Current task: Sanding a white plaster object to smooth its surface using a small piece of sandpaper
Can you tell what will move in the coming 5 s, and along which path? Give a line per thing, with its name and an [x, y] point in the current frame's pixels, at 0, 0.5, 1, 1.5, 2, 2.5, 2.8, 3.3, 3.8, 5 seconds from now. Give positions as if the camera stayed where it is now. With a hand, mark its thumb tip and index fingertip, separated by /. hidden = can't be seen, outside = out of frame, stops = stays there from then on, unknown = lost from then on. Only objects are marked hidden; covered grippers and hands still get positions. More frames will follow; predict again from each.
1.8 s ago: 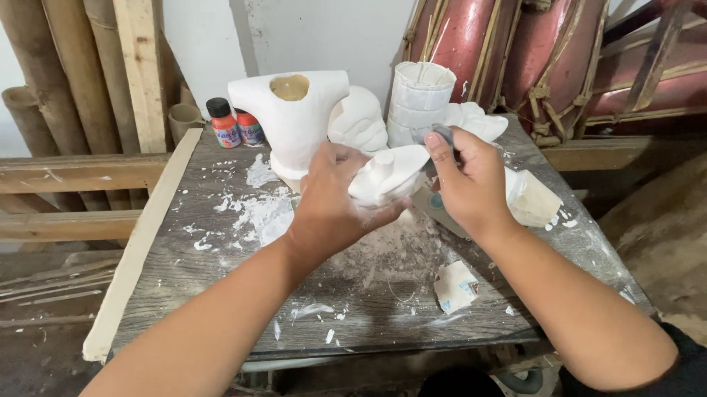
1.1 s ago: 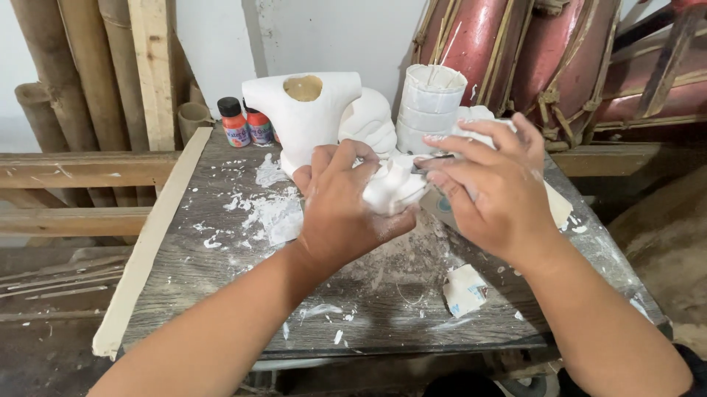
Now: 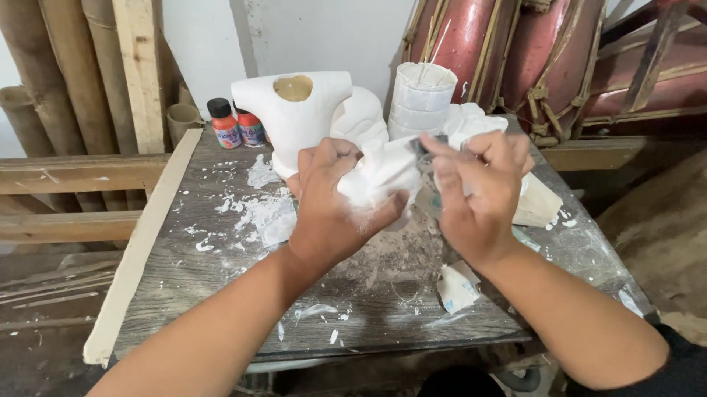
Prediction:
small gray sandpaper piece: [425, 144] [419, 152] [426, 162] [413, 175] [418, 169] [456, 139] [453, 139] [456, 123] [455, 125] [402, 162]
left hand: [405, 199]/[369, 180] [411, 206]/[377, 189] [411, 213]/[381, 194] [413, 220]/[386, 203] [409, 215]/[385, 189] [409, 202]/[370, 184] [407, 207]/[373, 183] [400, 204]/[386, 167] [400, 196]/[376, 156] [407, 184]/[372, 157]
right hand: [442, 162]/[428, 141] [436, 163]/[420, 153] [427, 186]/[406, 185] [413, 197]/[394, 190] [419, 196]/[396, 172] [477, 136]/[456, 149] [469, 120]/[457, 100] [454, 132]/[459, 102] [452, 131]/[466, 123] [426, 182]/[401, 157]

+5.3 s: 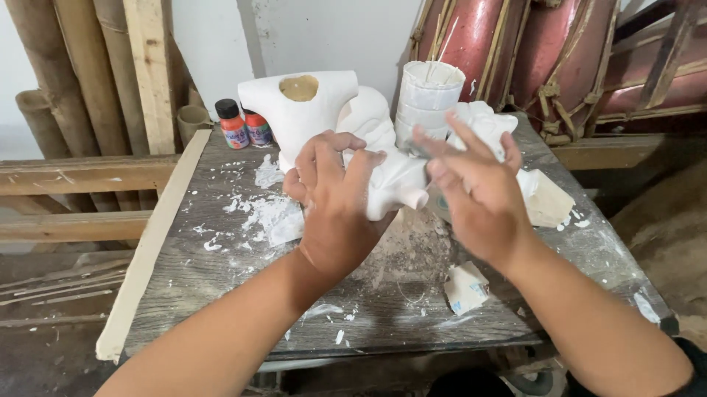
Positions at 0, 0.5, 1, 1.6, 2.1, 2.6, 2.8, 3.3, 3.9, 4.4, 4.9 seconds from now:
white plaster puppet head: [391, 181] [385, 190] [378, 190] [379, 187] [387, 181] [387, 179] [380, 187] [387, 182] stops
small gray sandpaper piece: [418, 148] [393, 171] [378, 172] [380, 171] [410, 154] [419, 152] [390, 172] [409, 158] [466, 129] [411, 152] [407, 155]
left hand: [411, 188]/[380, 160] [404, 180]/[375, 169] [383, 196]/[374, 156] [398, 188]/[367, 159] [399, 192]/[376, 161] [395, 188]/[372, 158] [400, 186]/[370, 164] [391, 198]/[375, 162] [397, 191]/[372, 162] [406, 181]/[372, 156] [401, 182]/[376, 159]
right hand: [433, 162]/[419, 192] [418, 190]/[393, 194] [402, 202]/[378, 179] [408, 199]/[382, 175] [425, 170]/[401, 185] [443, 162]/[418, 173] [413, 195]/[383, 177] [422, 170]/[398, 160] [457, 133]/[477, 108] [426, 170]/[408, 149] [431, 181]/[408, 159]

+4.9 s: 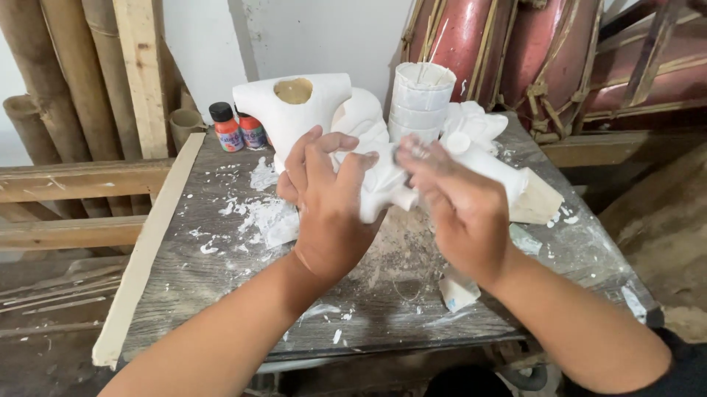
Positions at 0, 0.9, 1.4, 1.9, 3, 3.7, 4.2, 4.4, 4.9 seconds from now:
left hand: [396, 183]/[372, 161] [388, 186]/[372, 162] [402, 186]/[372, 163] [404, 189]/[372, 164] [398, 209]/[374, 162] [387, 209]/[368, 167] [402, 205]/[366, 180] [400, 202]/[358, 181] [386, 201]/[357, 169]
right hand: [425, 182]/[403, 161] [426, 156]/[409, 138] [420, 167]/[403, 152] [415, 176]/[402, 158] [428, 161]/[410, 144] [443, 137]/[419, 122] [422, 148]/[408, 138] [412, 170]/[399, 163] [416, 184]/[396, 170]

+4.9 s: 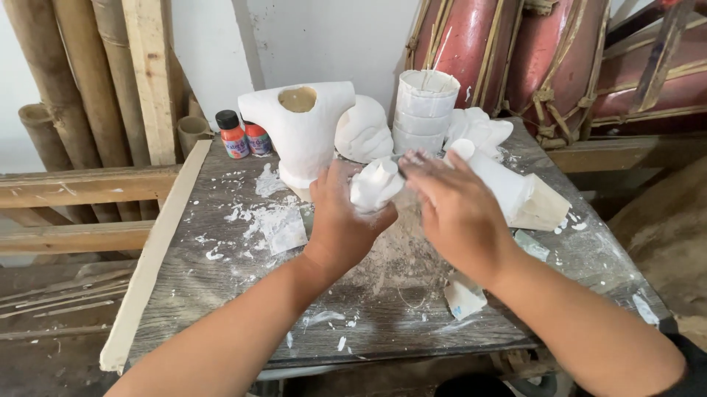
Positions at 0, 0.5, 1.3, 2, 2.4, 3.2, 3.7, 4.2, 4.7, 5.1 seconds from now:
white plaster puppet head: [376, 185] [380, 181] [381, 177] [367, 176] [390, 181] [387, 184] [391, 195] [386, 203] [393, 197] [387, 180]
small gray sandpaper piece: hidden hidden [421, 138] [375, 179] [425, 143] [442, 138] [439, 135] [438, 135] [443, 125] [414, 136]
left hand: [389, 206]/[359, 174] [392, 206]/[362, 171] [408, 198]/[376, 163] [398, 204]/[375, 160] [396, 211]/[368, 169] [393, 207]/[367, 155] [401, 222]/[397, 171] [384, 241]/[358, 181] [405, 227]/[384, 184] [413, 203]/[386, 162]
right hand: [418, 189]/[399, 175] [440, 169]/[411, 148] [440, 164]/[428, 138] [406, 209]/[381, 187] [446, 160]/[427, 137] [471, 128]/[446, 115] [465, 132]/[444, 118] [462, 130]/[441, 116] [451, 135]/[439, 114] [433, 164]/[418, 143]

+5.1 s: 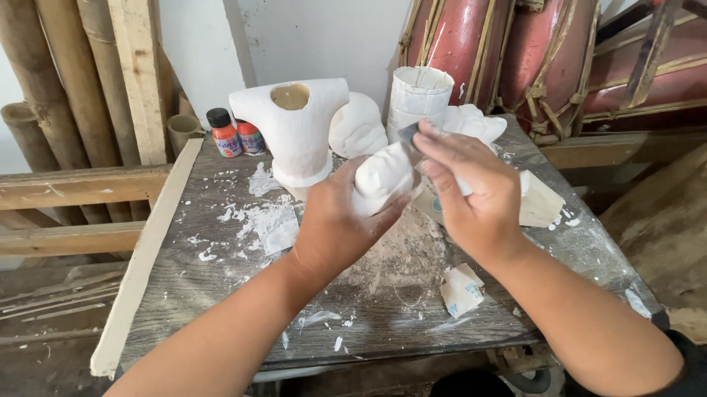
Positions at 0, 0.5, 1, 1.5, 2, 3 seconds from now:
white plaster puppet head: [383, 179] [387, 188] [387, 178] [390, 195] [389, 192] [389, 175]
small gray sandpaper piece: [411, 135] [406, 146] [381, 189] [408, 151] [406, 147] [367, 197]
left hand: [410, 202]/[382, 161] [413, 212]/[395, 177] [395, 206]/[401, 183] [414, 218]/[397, 186] [412, 215]/[395, 186] [385, 206]/[384, 203]
right hand: [430, 163]/[414, 141] [412, 169]/[401, 157] [387, 219]/[367, 213] [422, 165]/[403, 166] [418, 167]/[400, 169] [387, 218]/[356, 220]

